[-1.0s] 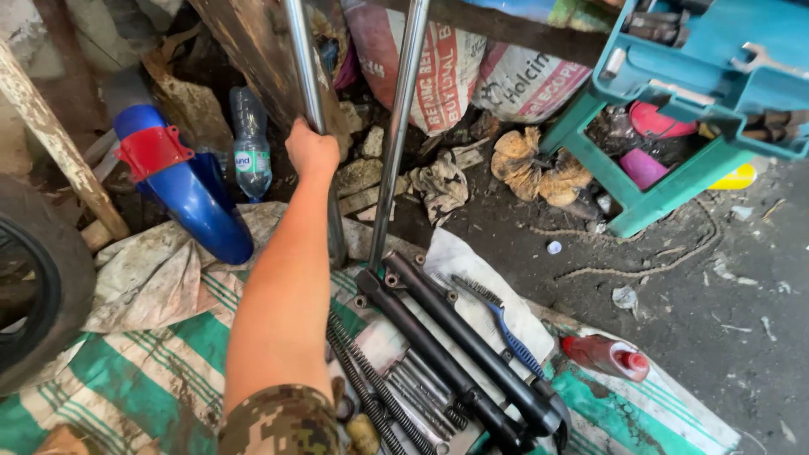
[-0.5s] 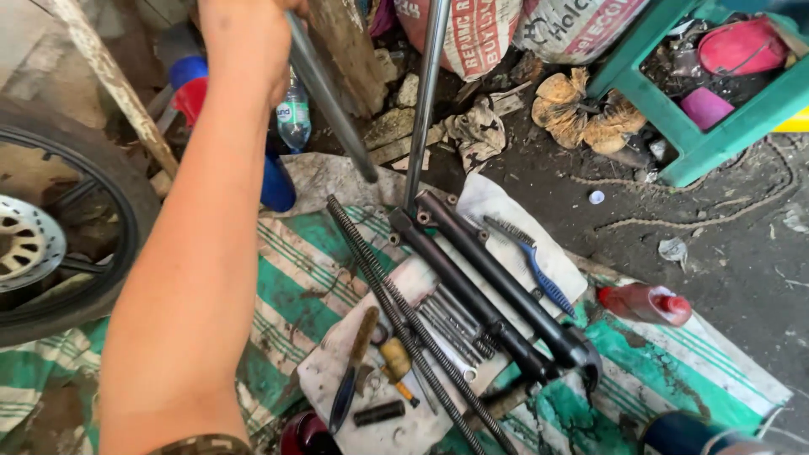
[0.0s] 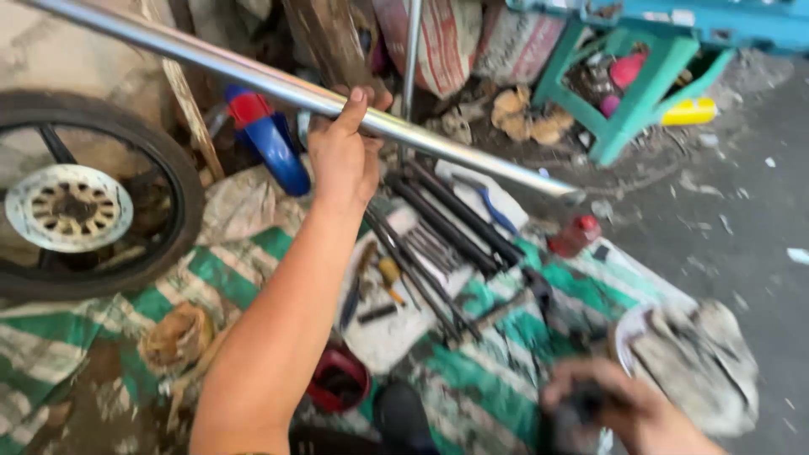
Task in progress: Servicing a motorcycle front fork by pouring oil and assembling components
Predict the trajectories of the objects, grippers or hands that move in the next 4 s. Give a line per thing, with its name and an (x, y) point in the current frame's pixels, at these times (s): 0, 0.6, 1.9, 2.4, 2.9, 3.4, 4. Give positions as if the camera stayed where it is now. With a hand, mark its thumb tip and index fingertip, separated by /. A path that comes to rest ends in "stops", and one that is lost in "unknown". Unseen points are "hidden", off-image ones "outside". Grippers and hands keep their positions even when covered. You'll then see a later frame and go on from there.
chrome fork inner tube: (301, 95) (490, 316) (559, 358) (587, 376) (560, 342) (572, 365) (552, 361)
small dark sandpaper piece: (582, 404) (632, 349) (708, 358) (701, 378) (582, 358) (586, 387) (572, 380)
left hand: (361, 92)/(345, 90) (511, 372)/(509, 356) (419, 409)/(402, 373) (413, 454)/(417, 422) (405, 375)/(398, 349) (428, 384)/(432, 361) (434, 358)/(437, 356)
right hand: (598, 421)/(554, 370) (670, 301)/(626, 307) (724, 343)/(695, 315) (701, 362)/(683, 317) (573, 342)/(577, 331) (581, 377)/(586, 366) (569, 365)/(577, 358)

